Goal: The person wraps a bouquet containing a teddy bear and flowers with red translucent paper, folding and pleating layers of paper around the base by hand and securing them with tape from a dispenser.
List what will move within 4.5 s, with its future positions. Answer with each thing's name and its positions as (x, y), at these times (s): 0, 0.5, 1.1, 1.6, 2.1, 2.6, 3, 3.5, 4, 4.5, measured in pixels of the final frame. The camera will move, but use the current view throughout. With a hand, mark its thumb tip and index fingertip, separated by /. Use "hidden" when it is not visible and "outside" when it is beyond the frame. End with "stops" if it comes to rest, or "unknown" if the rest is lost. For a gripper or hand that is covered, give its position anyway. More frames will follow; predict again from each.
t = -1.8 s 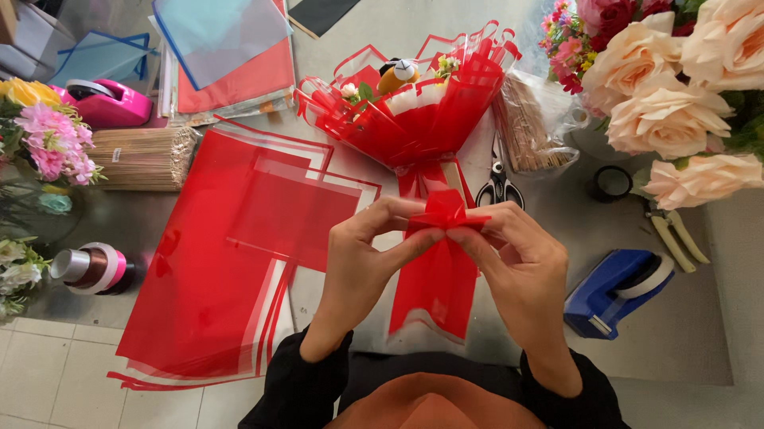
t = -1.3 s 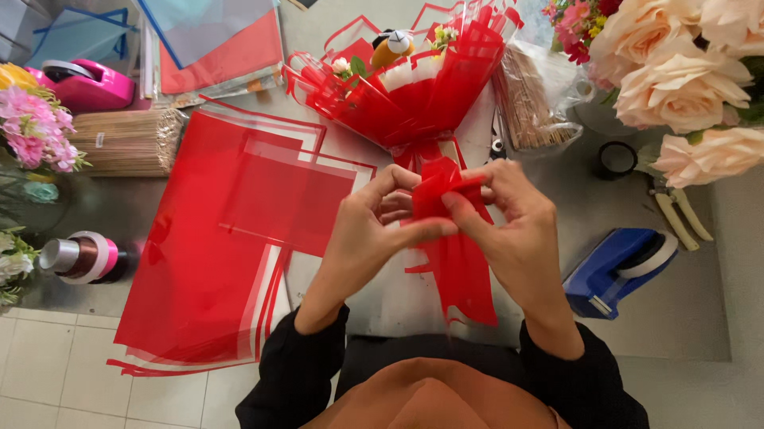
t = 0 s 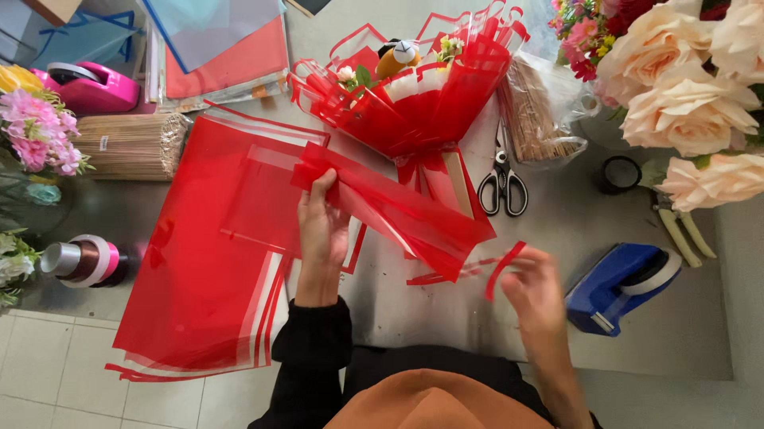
pleated red translucent wrapping sheet: (400, 217) (395, 237) (401, 246) (387, 250) (454, 292) (495, 306) (416, 246) (417, 239) (461, 249) (490, 250)
left hand: (330, 176)/(324, 164) (325, 186)/(321, 176) (336, 186)/(331, 173) (323, 188)/(318, 175) (439, 237)/(422, 238) (480, 267)/(466, 257) (394, 190)/(379, 190) (393, 182)/(380, 174) (441, 190)/(435, 178) (488, 196)/(482, 189)
right hand: (508, 277)/(511, 252) (476, 306)/(456, 318) (524, 316)/(527, 253) (462, 295)/(466, 294) (454, 259)/(453, 213) (542, 238)/(532, 241) (671, 329)/(662, 325) (617, 320)/(610, 321) (601, 339)/(590, 341) (572, 356)/(580, 350)

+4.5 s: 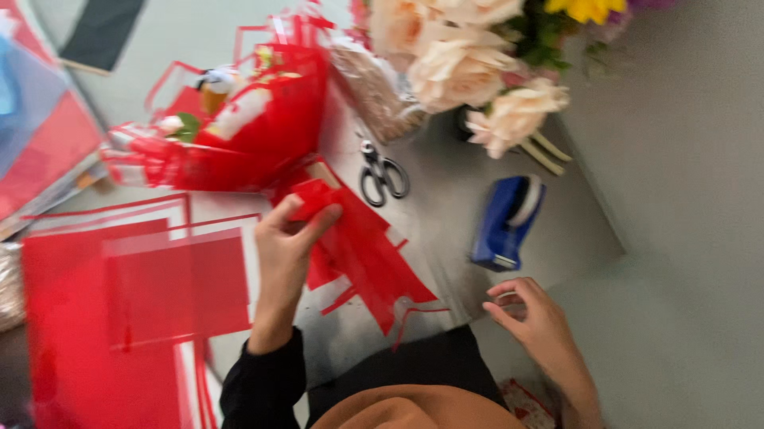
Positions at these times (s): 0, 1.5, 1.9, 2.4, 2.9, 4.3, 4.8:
pleated red translucent wrapping sheet: (362, 260) (361, 302) (354, 307) (338, 305) (337, 300) (372, 275) (368, 261)
left hand: (336, 210)/(329, 204) (323, 246)/(318, 229) (316, 245)/(309, 240) (307, 250)/(299, 232) (297, 259)/(296, 237) (346, 216)/(339, 212) (329, 210)/(321, 207)
right hand: (487, 306)/(492, 297) (328, 250)/(336, 220) (321, 246)/(314, 233) (305, 246)/(310, 220) (307, 249)/(307, 197) (349, 195)/(354, 194) (335, 206)/(340, 200)

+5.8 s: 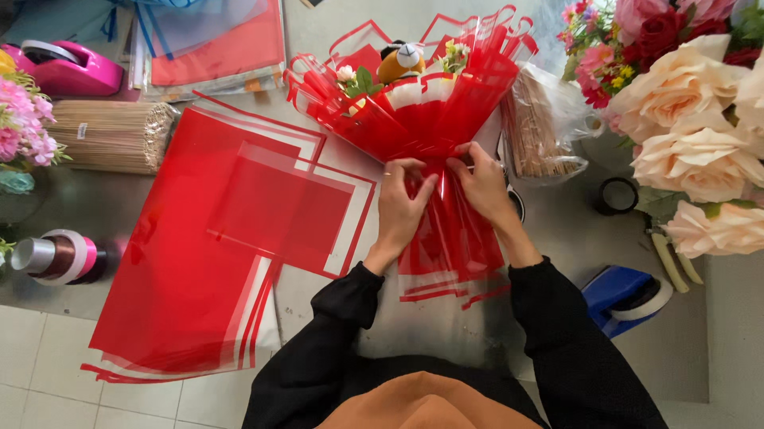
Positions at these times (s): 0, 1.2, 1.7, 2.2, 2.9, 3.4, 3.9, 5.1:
pleated red translucent wrapping sheet: (454, 232) (449, 233) (444, 231) (443, 237) (430, 223) (428, 226) (430, 268) (427, 265)
red-wrapped teddy bear and flower bouquet: (414, 104) (414, 104) (414, 104) (409, 108) (410, 99) (410, 99) (413, 140) (409, 139)
left hand: (437, 176)/(422, 167) (443, 194)/(441, 176) (438, 190)/(436, 175) (443, 185)/(439, 173) (429, 174)/(432, 161) (431, 175)/(430, 161) (433, 222)/(433, 206) (429, 218)/(426, 205)
right hand: (447, 160)/(452, 152) (444, 167)/(450, 151) (447, 161)/(459, 152) (451, 165)/(454, 159) (446, 152)/(445, 153) (440, 162)/(446, 161) (437, 201)/(451, 196) (440, 198)/(444, 195)

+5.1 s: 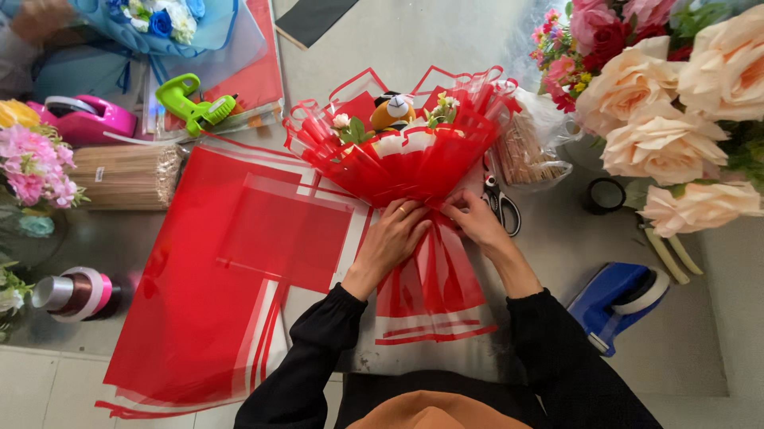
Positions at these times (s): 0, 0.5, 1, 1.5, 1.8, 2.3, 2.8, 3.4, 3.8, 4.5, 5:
right hand: (439, 206)/(443, 204) (437, 203)/(441, 203) (439, 202)/(442, 203) (444, 338)/(461, 318) (421, 327)/(433, 324) (475, 340)/(499, 340) (460, 321)/(460, 332) (617, 353)/(620, 348) (608, 335)/(604, 333) (588, 352)/(589, 360) (525, 361)/(524, 343)

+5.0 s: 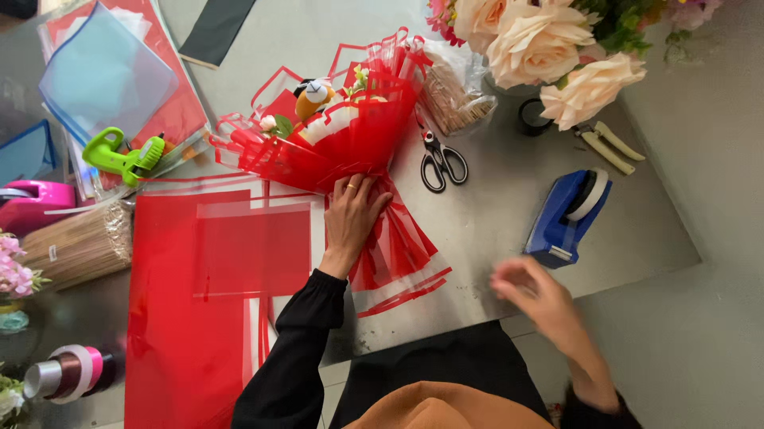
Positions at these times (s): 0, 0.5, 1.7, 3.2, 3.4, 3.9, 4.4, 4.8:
left hand: (389, 195)/(370, 180) (389, 191)/(370, 178) (385, 192)/(369, 167) (388, 191)/(370, 180) (386, 190)/(369, 176) (386, 188)/(364, 179) (366, 186)/(360, 183) (366, 189)/(359, 182)
right hand: (497, 291)/(492, 276) (398, 181)/(391, 150) (382, 174)/(386, 149) (391, 167)/(401, 143) (389, 167)/(403, 145) (387, 165)/(401, 153) (384, 167)/(397, 156) (385, 169)/(395, 158)

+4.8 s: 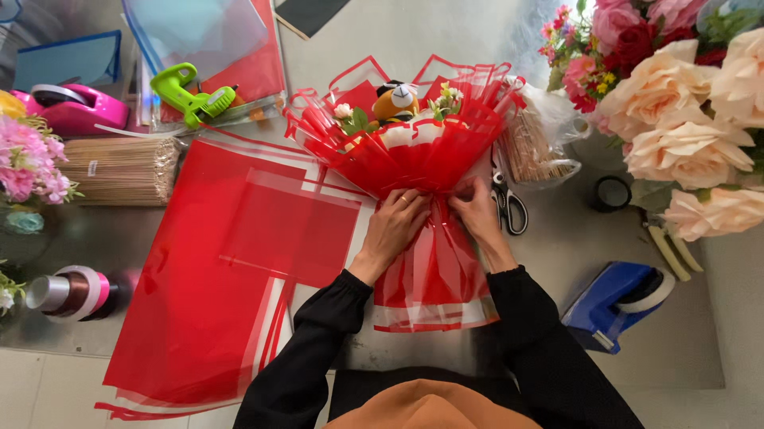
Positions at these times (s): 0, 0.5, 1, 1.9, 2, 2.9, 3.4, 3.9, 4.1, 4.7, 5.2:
pleated red translucent wrapping sheet: (434, 265) (431, 262) (435, 267) (438, 267) (440, 268) (441, 267) (434, 270) (438, 268) (439, 269) (437, 275) (438, 280)
left hand: (427, 212)/(423, 203) (426, 210)/(425, 204) (423, 221)/(425, 206) (434, 222)/(425, 207) (437, 228)/(425, 208) (439, 225)/(429, 205) (440, 227)/(438, 205) (438, 225)/(436, 199) (437, 221)/(434, 201) (432, 222)/(431, 208) (430, 220)/(428, 209)
right hand: (447, 196)/(458, 188) (428, 189)/(437, 175) (428, 204)/(448, 192) (447, 322)/(452, 327) (451, 323)/(456, 327) (480, 322)/(497, 321) (460, 321)/(471, 324) (447, 325)/(451, 317) (452, 333)/(456, 324) (631, 363)/(648, 363) (615, 335)/(610, 335)

